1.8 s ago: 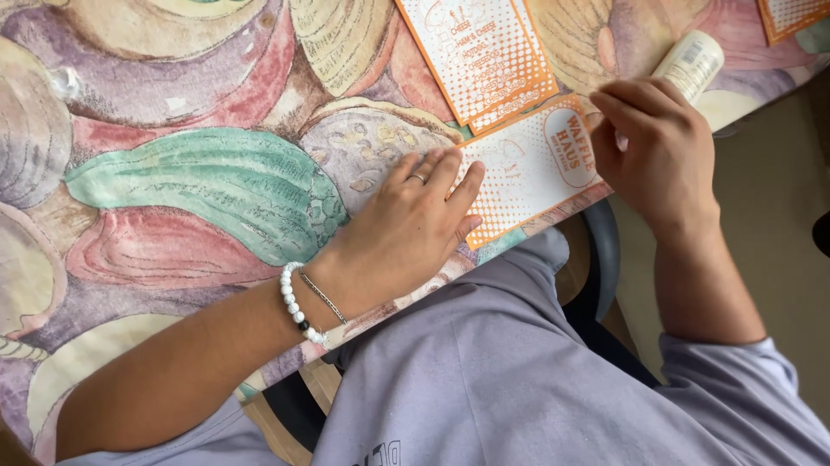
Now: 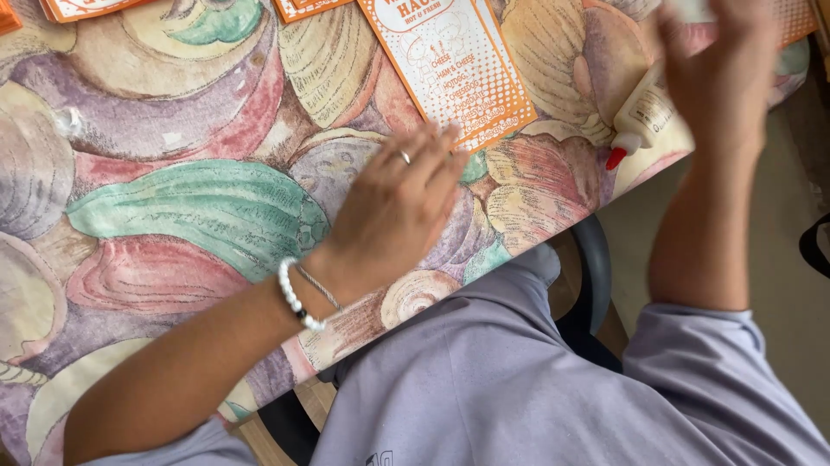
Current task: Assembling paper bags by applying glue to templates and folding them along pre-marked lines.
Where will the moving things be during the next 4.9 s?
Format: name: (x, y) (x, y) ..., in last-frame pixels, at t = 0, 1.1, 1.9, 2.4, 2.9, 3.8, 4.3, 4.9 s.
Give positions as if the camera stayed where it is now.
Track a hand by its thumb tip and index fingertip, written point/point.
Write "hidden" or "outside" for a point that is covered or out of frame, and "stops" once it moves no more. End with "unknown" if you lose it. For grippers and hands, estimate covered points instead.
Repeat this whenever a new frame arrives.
white glue bottle with red tip: (647, 110) (647, 110) (657, 109) (732, 110) (789, 191) (504, 195) (480, 216) (500, 211)
orange and white waffle paper bag: (445, 62) (433, 92) (429, 110) (425, 116) (425, 115) (426, 120) stops
left hand: (460, 190)/(469, 154) (415, 105)/(411, 51) (426, 206)/(443, 145) (434, 204)/(463, 148) (429, 203)/(460, 148) (409, 218)/(459, 157) stops

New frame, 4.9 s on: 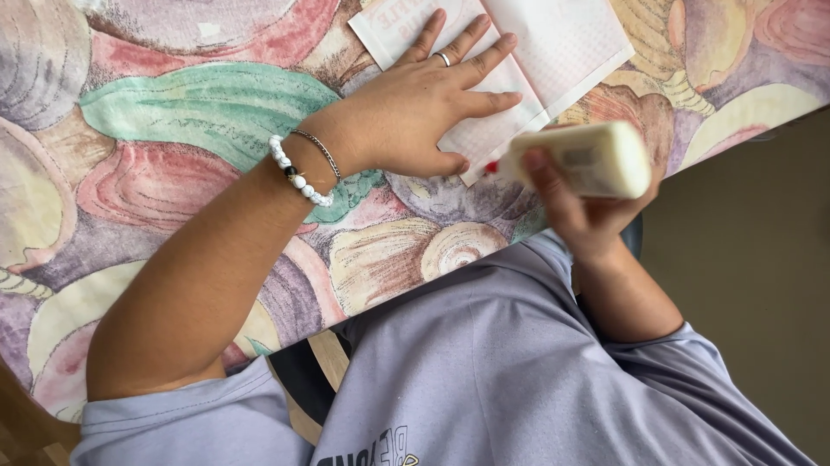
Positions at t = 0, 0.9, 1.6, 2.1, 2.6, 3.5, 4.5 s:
white glue bottle with red tip: (580, 159) (559, 173) (629, 121) (652, 108) (658, 102) (584, 153) (607, 142)
right hand: (534, 165)/(657, 152) (514, 175)/(630, 172) (595, 113)/(683, 124) (618, 97)/(753, 113) (625, 93)/(756, 114) (547, 151)/(638, 156) (574, 129)/(653, 135)

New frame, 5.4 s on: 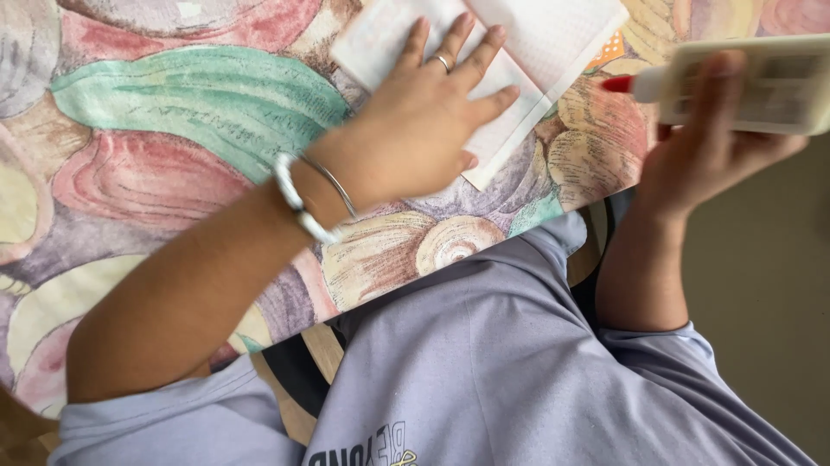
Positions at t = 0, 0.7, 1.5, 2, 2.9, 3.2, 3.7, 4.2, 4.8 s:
white glue bottle with red tip: (742, 85) (803, 85) (651, 163) (663, 165) (661, 164) (634, 170) (682, 150) (703, 136) (743, 124)
orange and white waffle paper bag: (493, 54) (534, 49) (544, 62) stops
left hand: (471, 165)/(517, 90) (589, 94)/outside (520, 170)/(550, 103) stops
right hand: (729, 64)/(791, 87) outside/(780, 76) (605, 153)/(690, 166) (618, 152)/(705, 169) (620, 147)/(705, 163) (595, 156)/(681, 169) (645, 127)/(737, 122) (665, 119)/(748, 134) (712, 106)/(781, 128)

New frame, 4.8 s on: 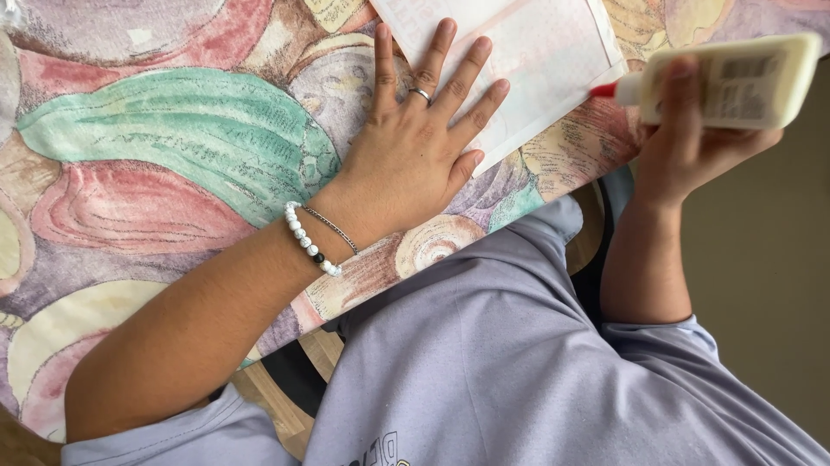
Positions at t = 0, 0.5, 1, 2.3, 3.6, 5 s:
white glue bottle with red tip: (720, 84) (709, 86) (753, 61) (774, 34) outside outside
orange and white waffle paper bag: (499, 45) (501, 45) (500, 42) (495, 45) (530, 128) (537, 101)
left hand: (487, 156)/(511, 84) (487, 156)/(511, 84) (488, 157)/(513, 82) (484, 157)/(510, 84) (453, 159)/(454, 113) (453, 92)/(446, 93)
right hand: (687, 69)/(764, 85) (676, 69)/(751, 87) (734, 42)/(793, 63) (760, 4)/(740, 41) (570, 81)/(585, 59) (612, 74)/outside

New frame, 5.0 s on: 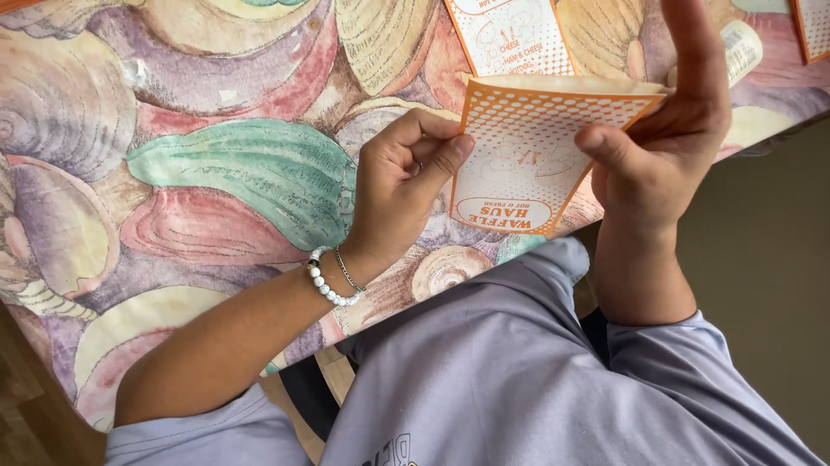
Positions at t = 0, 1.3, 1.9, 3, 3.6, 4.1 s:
orange and white waffle paper bag: (534, 153) (528, 182) (477, 112) (513, 140) (535, 161) (523, 165)
left hand: (468, 144)/(462, 144) (499, 132)/(501, 115) (392, 70)/(397, 40) (443, 90)/(439, 91) (499, 193)/(495, 144) (486, 213)/(485, 154)
right hand: (592, 135)/outside (515, 159)/(532, 76) (546, 151)/(623, 40) (614, 105)/(676, 45) (574, 95)/(583, 68) (535, 130)/(516, 121)

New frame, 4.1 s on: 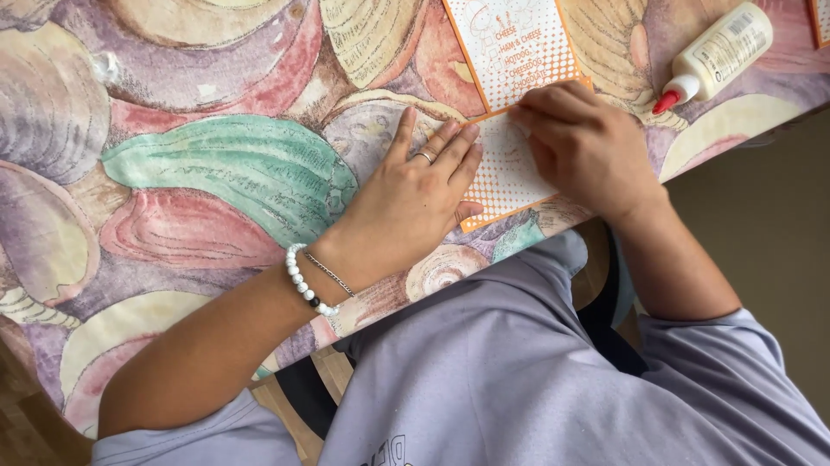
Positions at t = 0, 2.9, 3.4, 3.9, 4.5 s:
white glue bottle with red tip: (720, 53) (720, 53) (720, 53) (720, 53) (705, 70)
orange and white waffle paper bag: (519, 163) outside outside stops
orange and white waffle paper bag: (514, 41) (514, 41) (490, 13) (466, 63) (474, 68)
left hand: (482, 208)/(480, 147) (502, 155)/(514, 117) (439, 40)/(445, 52) (453, 122)/(480, 64) (463, 143)/(477, 72)
right hand: (533, 121)/(513, 111) outside (494, 124)/(497, 76) (508, 158)/(515, 77) (686, 64)/(704, 46)

